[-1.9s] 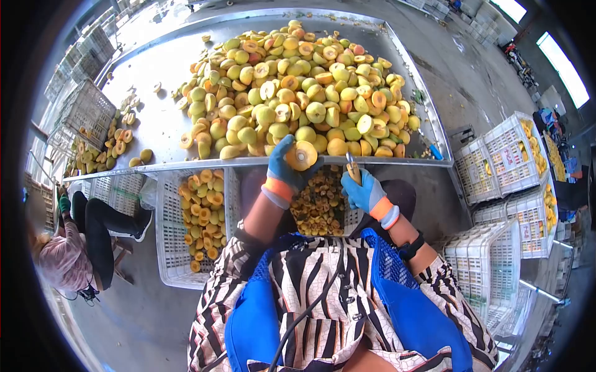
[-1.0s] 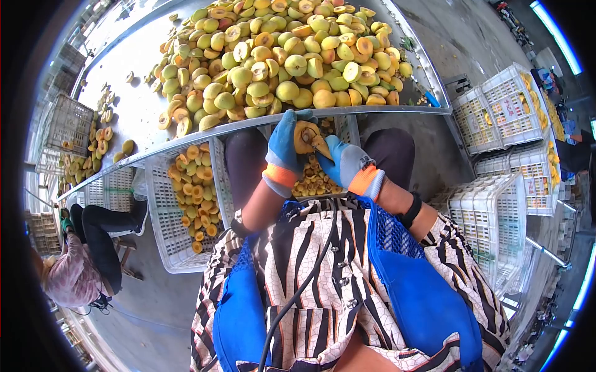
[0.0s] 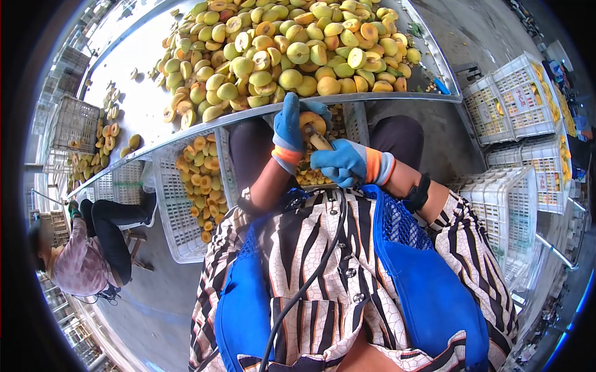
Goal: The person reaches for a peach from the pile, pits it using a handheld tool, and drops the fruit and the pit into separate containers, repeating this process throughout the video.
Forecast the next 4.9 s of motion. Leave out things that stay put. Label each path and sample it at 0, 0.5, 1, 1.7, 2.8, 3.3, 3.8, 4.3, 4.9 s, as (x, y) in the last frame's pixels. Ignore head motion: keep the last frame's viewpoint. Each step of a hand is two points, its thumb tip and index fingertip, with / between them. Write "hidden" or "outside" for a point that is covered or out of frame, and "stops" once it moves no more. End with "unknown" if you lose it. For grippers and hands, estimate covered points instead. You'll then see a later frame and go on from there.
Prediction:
wooden-handled pitting tool: (319, 141) (329, 147) (335, 139) (331, 123) (322, 143) (320, 142) (319, 153) (336, 147) (337, 137)
yellow peach half: (312, 125) (323, 131) hidden hidden hidden hidden hidden hidden hidden
yellow peach half: hidden hidden hidden (234, 86) (313, 123) (310, 124) (312, 136) hidden hidden
left hand: (293, 97)/(321, 113) (324, 119)/(338, 110) (193, 113)/(188, 109) (234, 78)/(234, 70) (298, 103)/(318, 105) (294, 101)/(319, 106) (308, 109)/(323, 127) (206, 119)/(205, 113) (236, 85)/(225, 75)
right hand: (315, 161)/(322, 169) (330, 165)/(331, 172) (334, 147)/(343, 143) (324, 133)/(333, 132) (317, 156)/(318, 144) (313, 159)/(314, 158) (318, 173)/(324, 176) (334, 153)/(340, 150) (337, 146)/(343, 139)

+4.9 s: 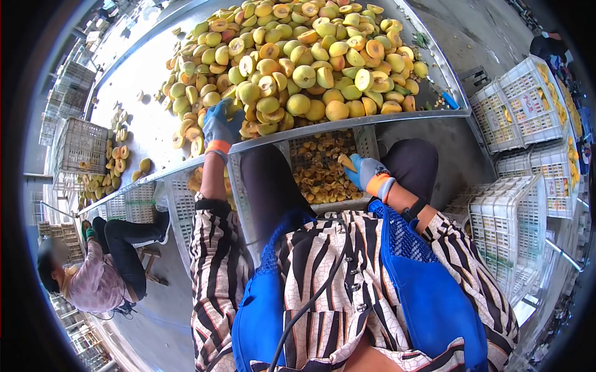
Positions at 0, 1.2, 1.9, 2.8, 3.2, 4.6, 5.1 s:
wooden-handled pitting tool: (347, 163) (330, 169) (328, 170) (326, 177) (330, 185) (325, 158) (328, 172)
yellow peach half: (233, 104) (314, 159) (320, 156) (316, 161) (320, 169) (229, 201) (244, 198)
left hand: (243, 114)/(231, 103) (300, 138)/(317, 136) (316, 139)/(326, 135) (304, 130)/(320, 150) (312, 135)/(324, 159) (225, 184)/(227, 172) (314, 164)/(314, 159)
right hand: (347, 171)/(353, 164) (328, 183)/(335, 171) (322, 176)/(324, 167) (318, 189)/(325, 190) (326, 206)/(330, 207) (323, 171)/(330, 162) (324, 182)/(330, 170)

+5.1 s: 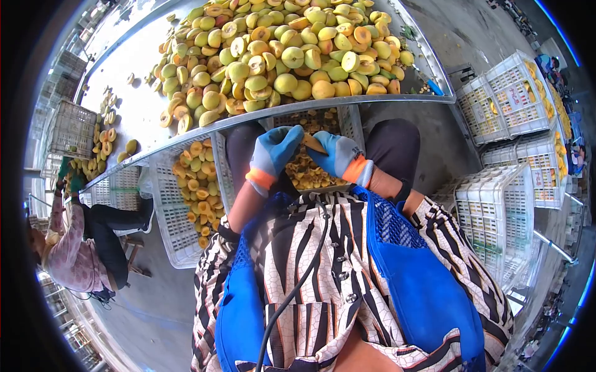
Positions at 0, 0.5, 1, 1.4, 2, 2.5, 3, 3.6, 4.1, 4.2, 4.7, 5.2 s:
wooden-handled pitting tool: (313, 143) (297, 148) hidden hidden hidden hidden (318, 198) (337, 96) (344, 102) (330, 107) (315, 123) (317, 137)
yellow peach half: (228, 164) (247, 159) (269, 152) (269, 156) (268, 156) (241, 158) (188, 185) hidden hidden hidden hidden hidden
yellow peach half: hidden hidden hidden hidden hidden hidden hidden (179, 113) (205, 106) (227, 100) (294, 111) (306, 120)
left hand: (300, 132)/(299, 131) (248, 140)/(247, 121) (274, 140)/(274, 124) (273, 138)/(275, 124) (267, 137)/(272, 127) (248, 152)/(244, 129) (175, 171)/(179, 165) (186, 118)/(176, 123) (207, 103)/(205, 97) (207, 89)/(228, 83) (284, 98)/(298, 89) (285, 94)/(307, 103)
right hand: (309, 153)/(315, 143) (311, 164)/(305, 127) outside outside outside outside (335, 209)/(298, 172) (334, 106)/(331, 97) (333, 112)/(333, 109) (323, 116)/(323, 109) (311, 132)/(319, 125) (311, 148)/(316, 138)

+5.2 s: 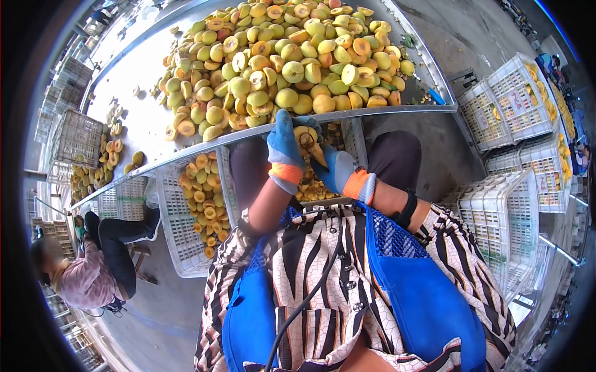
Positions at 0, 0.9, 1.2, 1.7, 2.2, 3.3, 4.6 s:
wooden-handled pitting tool: (317, 153) (314, 159) (325, 155) (324, 154) (327, 164) (327, 163) (329, 147)
yellow peach half: (304, 138) (306, 142) (330, 137) (328, 139) (323, 144) (323, 143) hidden
left hand: (284, 112)/(306, 120) (291, 121)/(300, 127) (312, 105)/(332, 126) (312, 106)/(331, 127) (304, 115)/(326, 132) (309, 111)/(322, 129) (212, 123)/(204, 119)
right hand: (311, 163)/(316, 154) (306, 181)/(302, 184) (318, 171)/(320, 165) (314, 172)/(314, 175) (312, 185)/(317, 188) (317, 184)/(322, 188) (327, 154)/(334, 149)

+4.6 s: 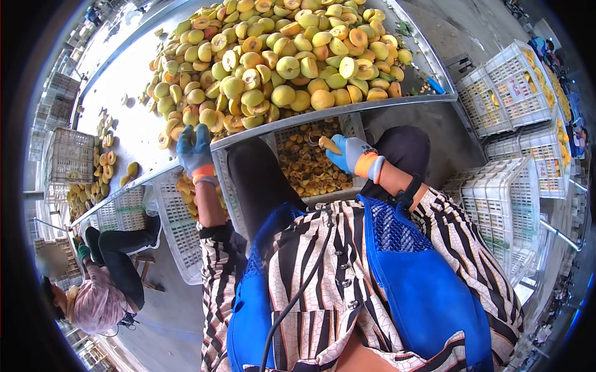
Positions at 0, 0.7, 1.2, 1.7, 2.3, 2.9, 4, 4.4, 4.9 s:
wooden-handled pitting tool: (331, 145) (320, 158) (320, 162) (326, 164) (319, 170) (325, 181) (327, 168) (328, 164) (333, 141)
yellow peach half: hidden (291, 147) (306, 157) (318, 149) (307, 155) (317, 164) hidden hidden hidden
yellow peach half: hidden hidden hidden hidden hidden hidden hidden (231, 105) (284, 130)
left hand: (207, 129)/(198, 125) (303, 153)/(286, 130) (311, 167)/(309, 134) (301, 131)/(319, 132) (288, 126)/(315, 140) (316, 142)/(330, 145) (240, 83)/(223, 76) (227, 101)/(224, 93) (267, 116)/(284, 106)
right hand: (330, 153)/(336, 146) (317, 168)/(324, 160) (325, 173)/(330, 162) (321, 179)/(325, 172) (314, 184)/(317, 179) (324, 202)/(331, 201) (322, 175)/(326, 166) (325, 175)/(332, 168) (328, 155)/(333, 149)

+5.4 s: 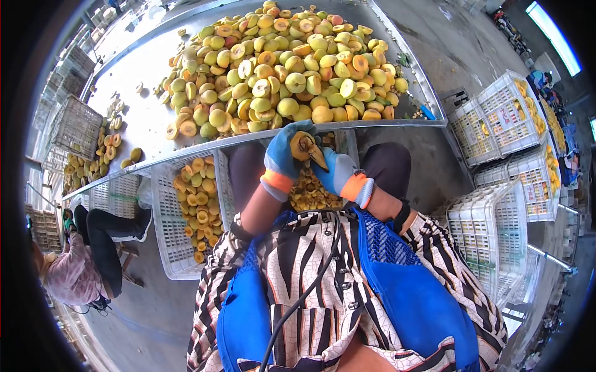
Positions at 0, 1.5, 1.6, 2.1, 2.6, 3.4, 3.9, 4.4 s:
wooden-handled pitting tool: (316, 154) (311, 168) (311, 165) (313, 163) (311, 163) (309, 166) (315, 151) (305, 142)
left hand: (307, 141)/(309, 127) (292, 123)/(313, 144) (289, 119)/(313, 138) (294, 121)/(311, 131) (282, 119)/(302, 129) (210, 123)/(201, 119) (214, 109)/(211, 107) (260, 113)/(276, 105)
right hand: (313, 165)/(321, 159) (301, 185)/(305, 183) (302, 184)/(307, 187) (310, 185)/(307, 191) (309, 184)/(312, 190) (310, 173)/(316, 165) (311, 161)/(317, 154) (302, 149)/(309, 146)

